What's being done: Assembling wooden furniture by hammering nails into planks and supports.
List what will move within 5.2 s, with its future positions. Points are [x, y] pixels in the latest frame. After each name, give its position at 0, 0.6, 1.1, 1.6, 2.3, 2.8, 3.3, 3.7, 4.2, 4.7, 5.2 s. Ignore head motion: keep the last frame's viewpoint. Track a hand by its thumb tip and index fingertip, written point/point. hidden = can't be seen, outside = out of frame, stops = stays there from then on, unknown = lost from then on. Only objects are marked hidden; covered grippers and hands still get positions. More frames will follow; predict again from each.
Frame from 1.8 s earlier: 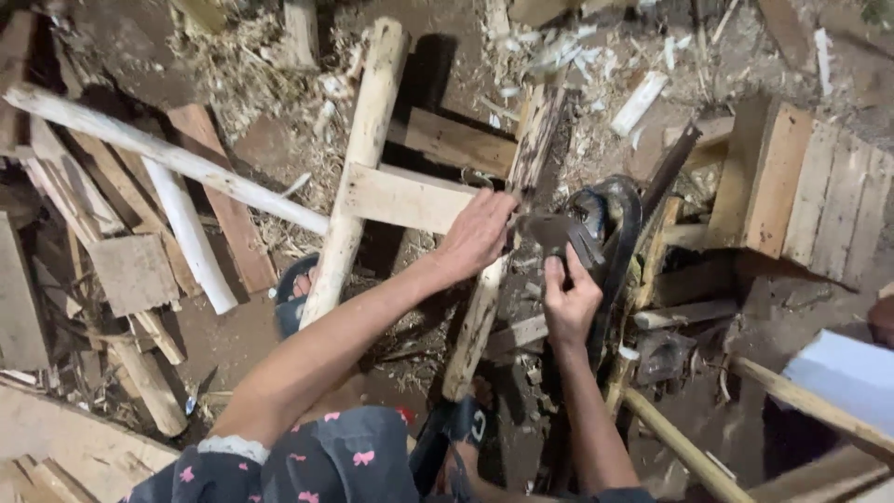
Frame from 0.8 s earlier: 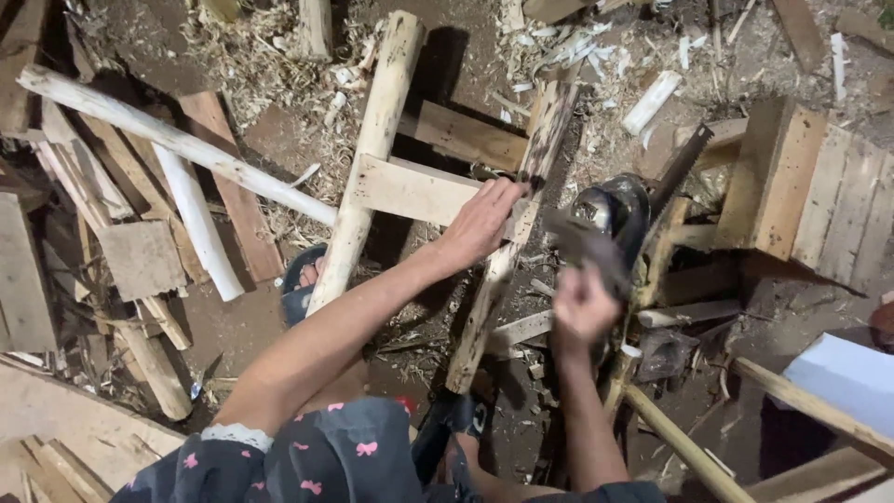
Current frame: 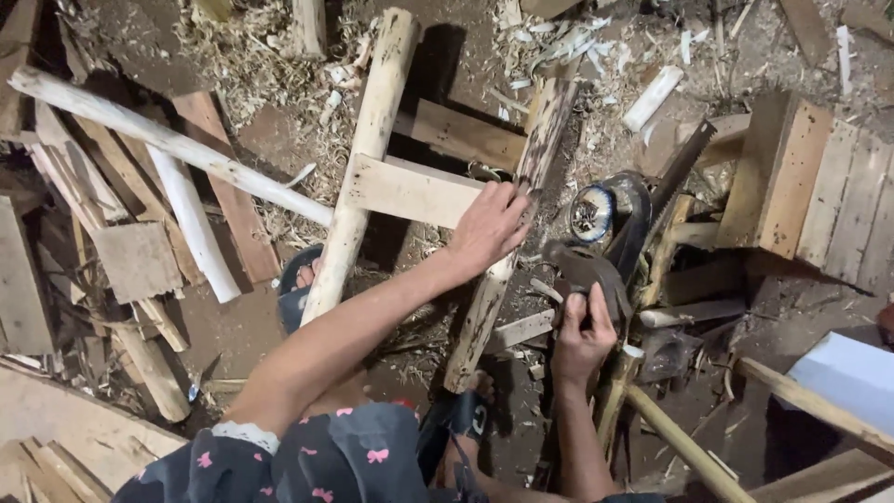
claw hammer with black handle: [583, 279] [588, 250] [558, 253] [538, 317] [524, 358] stops
wooden frame of two logs with cross planks: [422, 194] [427, 196] [424, 191] [427, 195] [445, 200] stops
left hand: [530, 225]/[527, 206] [510, 209]/[531, 191] [509, 202]/[527, 188] [525, 231]/[523, 212] [501, 239]/[511, 215] [500, 233]/[509, 213] stops
right hand: [572, 296]/[595, 282] [569, 268]/[586, 256] [551, 277]/[563, 265] [525, 317]/[534, 314] [606, 241]/[606, 233] [595, 213]/[598, 210] [590, 218]/[589, 212] [588, 215]/[591, 204] [592, 209]/[595, 204] [620, 210]/[624, 206] [606, 224]/[610, 216]

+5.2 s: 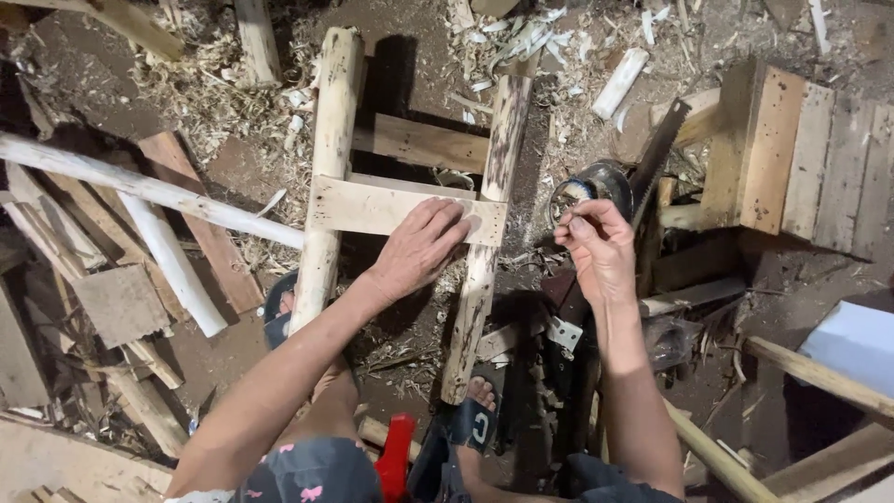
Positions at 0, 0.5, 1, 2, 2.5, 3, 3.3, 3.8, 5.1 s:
claw hammer with black handle: [518, 355] [518, 355] [518, 355] [518, 355] [518, 355] [518, 355] [518, 355] [524, 337] [373, 212]
wooden frame of two logs with cross planks: [408, 212] [400, 208] [380, 207] [382, 205] [381, 205] [393, 213] stops
small metal nail: [570, 222] [443, 246] [286, 230] [305, 213] [310, 213] [313, 195] [318, 197] [317, 196] [323, 193]
left hand: [464, 237]/[472, 220] [438, 252]/[447, 238] [299, 241]/[295, 239] [314, 222]/[311, 221] [316, 222]/[311, 220] [316, 201]/[313, 198] [318, 199]/[319, 197] [318, 200]/[320, 197] [328, 197]/[327, 195]
right hand: [571, 219]/[575, 211] [447, 251]/[450, 249] [403, 238]/[423, 190] [411, 232]/[426, 184] [412, 232]/[427, 185] [463, 275]/[477, 246] [515, 335]/[525, 310] [504, 344]/[526, 333] [364, 242]/[360, 217]

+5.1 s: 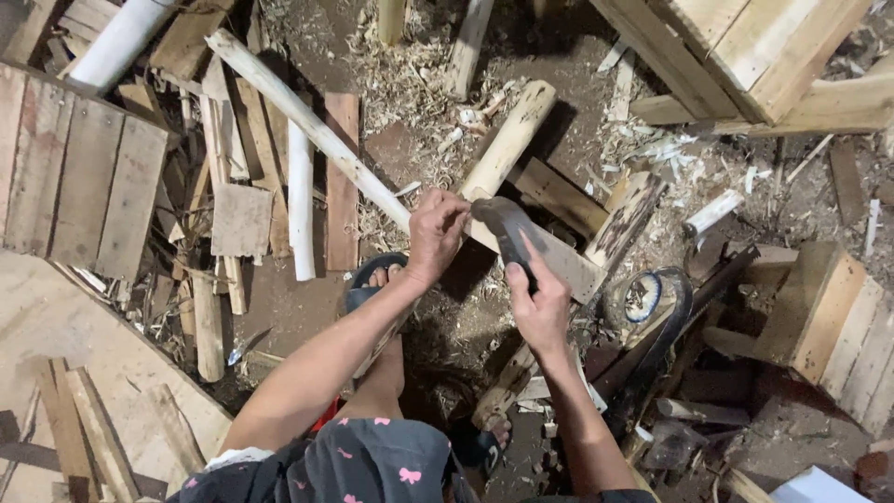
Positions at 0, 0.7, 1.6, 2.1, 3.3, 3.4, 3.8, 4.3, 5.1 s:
claw hammer with black handle: [511, 240] [515, 227] [512, 236] [528, 251] [488, 245] [490, 242] [498, 238] [514, 254] [514, 267]
left hand: [471, 210]/[472, 208] [473, 211]/[473, 211] [471, 209]/[473, 208] [465, 220]/[468, 207] [474, 216]/[476, 213] [473, 216]/[475, 214] [473, 219]/[475, 216] [461, 218]/[463, 200] [469, 268]/[451, 199]
right hand: [516, 265]/[514, 242] [514, 257]/[506, 254] [509, 254]/[505, 249] [530, 277]/[534, 259] [513, 266]/[521, 246] [509, 259]/[513, 241] [515, 258]/[523, 235] [523, 272]/[513, 286] [526, 278]/[533, 257]

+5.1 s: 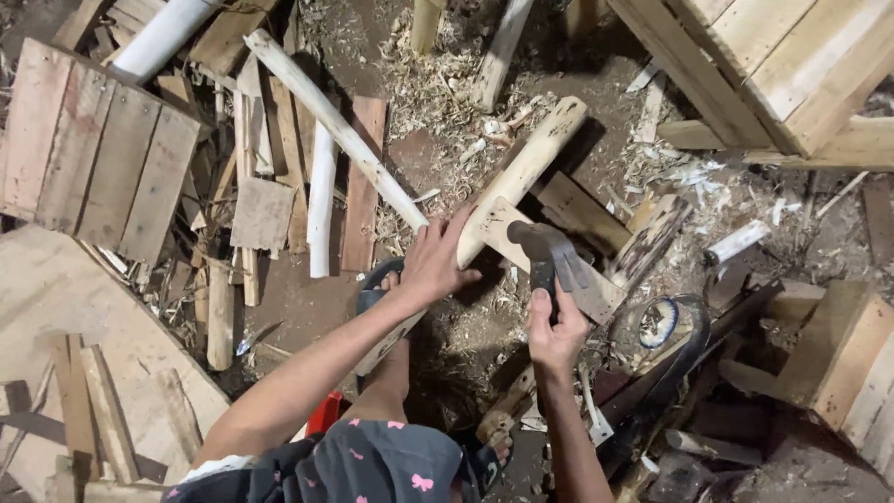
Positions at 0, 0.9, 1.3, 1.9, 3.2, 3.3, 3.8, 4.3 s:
claw hammer with black handle: [543, 260] [569, 261] [517, 239] [538, 242] [570, 412] [563, 411] hidden hidden
wooden frame of two logs with cross planks: [548, 260] [544, 258] [553, 260] [547, 261] [554, 269] [566, 276] [583, 285] [578, 363]
left hand: [482, 279]/[469, 210] [465, 266]/[458, 221] [465, 264]/[462, 219] [463, 261]/[459, 225] [459, 265]/[463, 211] [459, 276]/[460, 218] [448, 321]/[447, 274] [415, 349]/[437, 305]
right hand: [539, 291]/[548, 271] [563, 285]/[550, 291] [528, 278]/[527, 282] [535, 271]/[535, 256] [546, 427]/[551, 421] [540, 425]/[547, 420] [520, 401]/[553, 379] [557, 437]/[586, 402]

